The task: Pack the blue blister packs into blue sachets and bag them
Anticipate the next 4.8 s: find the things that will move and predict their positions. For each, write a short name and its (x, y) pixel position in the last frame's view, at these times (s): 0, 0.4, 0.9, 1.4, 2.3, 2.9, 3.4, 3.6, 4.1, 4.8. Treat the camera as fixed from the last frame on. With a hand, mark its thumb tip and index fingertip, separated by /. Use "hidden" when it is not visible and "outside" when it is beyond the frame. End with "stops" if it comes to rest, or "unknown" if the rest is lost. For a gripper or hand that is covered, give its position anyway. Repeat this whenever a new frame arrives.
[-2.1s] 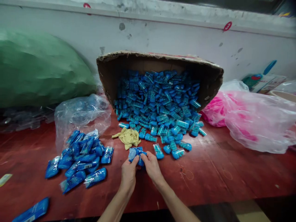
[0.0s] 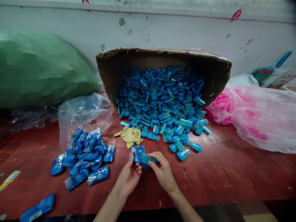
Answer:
blue printed sachet: (138, 157) (138, 159) (138, 160) (138, 157) (144, 160) (146, 157) (149, 163) (144, 164) (132, 166) (122, 170)
left hand: (134, 155)/(135, 160) (136, 154)/(136, 159) (138, 156)/(139, 156) (141, 157)/(141, 156) (143, 157)/(148, 157) (151, 158)/(153, 159) (150, 160)/(151, 158) (148, 162)/(147, 160) (134, 162)/(138, 164) (120, 164)/(124, 165)
right hand: (150, 161)/(148, 156) (149, 162)/(147, 157) (146, 166)/(144, 157) (146, 166)/(145, 158) (146, 175)/(143, 152) (150, 165)/(149, 155) (151, 170)/(152, 155) (147, 171)/(147, 160) (138, 166)/(138, 159) (127, 171)/(130, 163)

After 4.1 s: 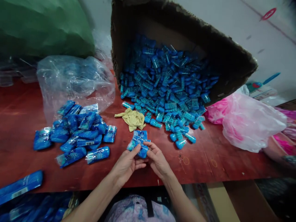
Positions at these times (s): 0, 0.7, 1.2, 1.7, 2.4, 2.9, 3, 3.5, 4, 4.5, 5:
blue printed sachet: (139, 149) (129, 153) (146, 161) (156, 152) (155, 151) (150, 157) (149, 157) (149, 154) (150, 154) (150, 155) (150, 156)
left hand: (142, 146)/(144, 149) (129, 147)/(131, 148) (141, 151)/(142, 147) (144, 124)/(138, 113) (152, 141)/(150, 140) (144, 143)/(142, 150) (143, 143)/(141, 150) (149, 151)/(150, 150) (151, 150)/(154, 147) (153, 152)/(152, 150) (152, 153)/(153, 153)
right hand: (147, 151)/(145, 144) (137, 155)/(138, 147) (148, 169)/(149, 159) (160, 159)/(158, 150) (161, 157)/(158, 148) (155, 163)/(153, 152) (154, 163)/(153, 151) (156, 159)/(154, 149) (155, 160)/(154, 148) (153, 163)/(154, 148) (152, 165)/(150, 151)

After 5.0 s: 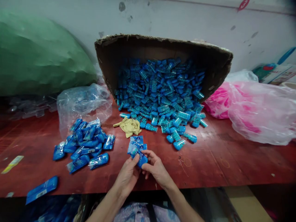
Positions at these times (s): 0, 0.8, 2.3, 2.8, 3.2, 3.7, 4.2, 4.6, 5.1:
blue printed sachet: hidden (141, 151) (138, 155) (142, 153) (145, 154) (145, 153) (143, 153) (139, 158) (137, 156)
blue blister pack: (179, 144) (179, 144) (179, 144) (179, 144) (179, 144) (179, 144) (160, 150) (163, 148) (163, 148)
blue blister pack: (191, 138) (191, 138) (191, 138) (191, 138) (191, 138) (187, 136) (180, 137) (175, 139) (175, 139)
left hand: (140, 154)/(143, 155) (116, 129)/(110, 119) (137, 150)/(137, 153) (142, 148)/(141, 150) (147, 149)/(145, 150) (142, 152)/(141, 155) (137, 156)/(137, 159) (137, 154)/(137, 159) (134, 153)/(133, 155)
right hand: (142, 166)/(142, 153) (143, 143)/(142, 138) (139, 150)/(139, 153) (144, 148)/(145, 154) (147, 147)/(146, 154) (184, 138)/(186, 135) (163, 145)/(166, 138) (143, 158)/(143, 149) (142, 157)/(142, 147)

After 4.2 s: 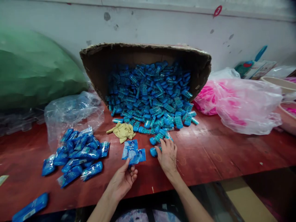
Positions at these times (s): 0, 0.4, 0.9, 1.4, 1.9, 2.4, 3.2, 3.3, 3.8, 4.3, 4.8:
blue printed sachet: (137, 157) (133, 162) (131, 160) (136, 157) (135, 156) (132, 156) (133, 156) (134, 156) (131, 159) (135, 157) (133, 155)
blue blister pack: (154, 152) (156, 150) (156, 150) (154, 150) (149, 150) (144, 149) (140, 155) (140, 155) hidden hidden hidden
left hand: (131, 161)/(131, 164) (130, 159)/(131, 164) (127, 158)/(127, 160) (127, 157)/(128, 161) (125, 159)/(126, 162) (125, 154)/(126, 159) (126, 153)/(129, 156) (128, 153)/(131, 155) (130, 154)/(134, 152) (133, 154)/(137, 154) (131, 151)/(134, 150)
right hand: (157, 146)/(159, 140) (137, 162)/(137, 152) (135, 161)/(136, 150) (154, 157)/(150, 146) (153, 143)/(149, 141) (149, 145)/(148, 139) (139, 157)/(144, 154) (139, 159)/(143, 155) (137, 168)/(138, 147) (140, 162)/(138, 149) (139, 162)/(136, 152)

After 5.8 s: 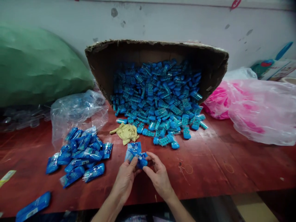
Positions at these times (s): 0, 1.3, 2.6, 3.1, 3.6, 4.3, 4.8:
right hand: (144, 167)/(145, 153) (145, 155)/(142, 150) (142, 156)/(141, 157) (137, 157)/(138, 151) (137, 152)/(139, 158) (140, 152)/(141, 159) (167, 141)/(168, 134)

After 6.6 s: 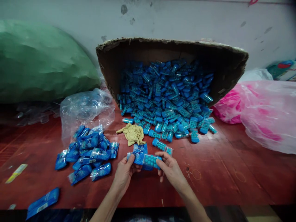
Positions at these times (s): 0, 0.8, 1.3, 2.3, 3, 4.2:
left hand: (136, 155)/(136, 161) (134, 154)/(135, 161) (134, 156)/(136, 161) (133, 156)/(135, 163) (134, 157)/(136, 163) (139, 158)/(142, 159)
right hand: (155, 159)/(154, 156) (154, 160)/(154, 155) (151, 166)/(153, 162) (154, 163)/(155, 160) (153, 165)/(154, 161) (149, 170)/(149, 163)

